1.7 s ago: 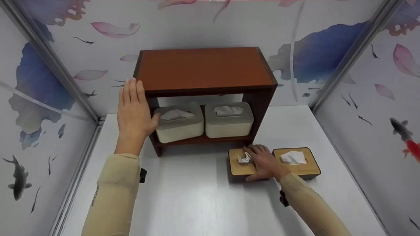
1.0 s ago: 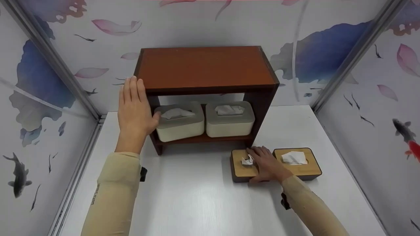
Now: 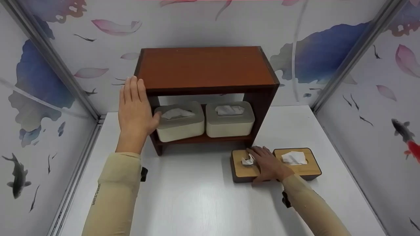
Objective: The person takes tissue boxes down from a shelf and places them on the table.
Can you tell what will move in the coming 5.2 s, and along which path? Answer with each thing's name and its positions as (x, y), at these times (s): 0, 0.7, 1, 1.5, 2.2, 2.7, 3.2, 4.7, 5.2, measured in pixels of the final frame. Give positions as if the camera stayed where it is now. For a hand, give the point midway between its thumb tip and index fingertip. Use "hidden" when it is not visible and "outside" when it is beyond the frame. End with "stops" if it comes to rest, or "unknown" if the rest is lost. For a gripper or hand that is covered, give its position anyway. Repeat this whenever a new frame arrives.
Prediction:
right hand: (252, 166) (246, 161) (238, 160) (223, 154) (220, 143) (220, 133) unknown

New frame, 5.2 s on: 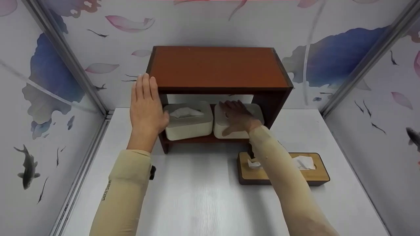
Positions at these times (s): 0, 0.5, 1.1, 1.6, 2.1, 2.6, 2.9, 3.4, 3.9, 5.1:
cream tissue box: (238, 120) (238, 122) (238, 125) (240, 128) (241, 132) (243, 139) (241, 144) (237, 150) (228, 155) (214, 164)
right hand: (223, 119) (223, 121) (223, 124) (224, 126) (226, 131) (226, 138) (225, 142) (220, 149) (211, 155) (199, 163)

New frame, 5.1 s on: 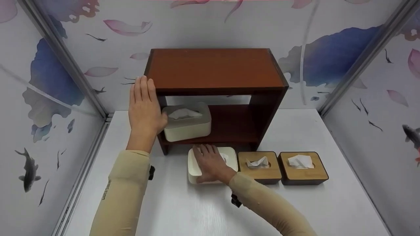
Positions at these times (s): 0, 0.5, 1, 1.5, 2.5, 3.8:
right hand: (198, 163) (198, 166) (198, 166) (199, 167) (197, 152) (195, 120)

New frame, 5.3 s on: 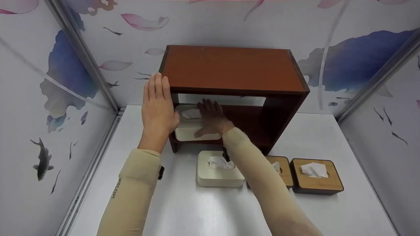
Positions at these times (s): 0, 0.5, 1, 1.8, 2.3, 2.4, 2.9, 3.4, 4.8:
cream tissue box: (198, 121) (198, 123) (199, 124) (199, 128) (201, 133) (201, 134) (200, 139) (193, 147) (163, 161)
left hand: (175, 95) (175, 95) (175, 95) (175, 95) (175, 95) (175, 94) (173, 92) (162, 105) (130, 187)
right hand: (200, 120) (200, 121) (201, 122) (202, 126) (202, 130) (203, 132) (201, 138) (194, 145) (166, 160)

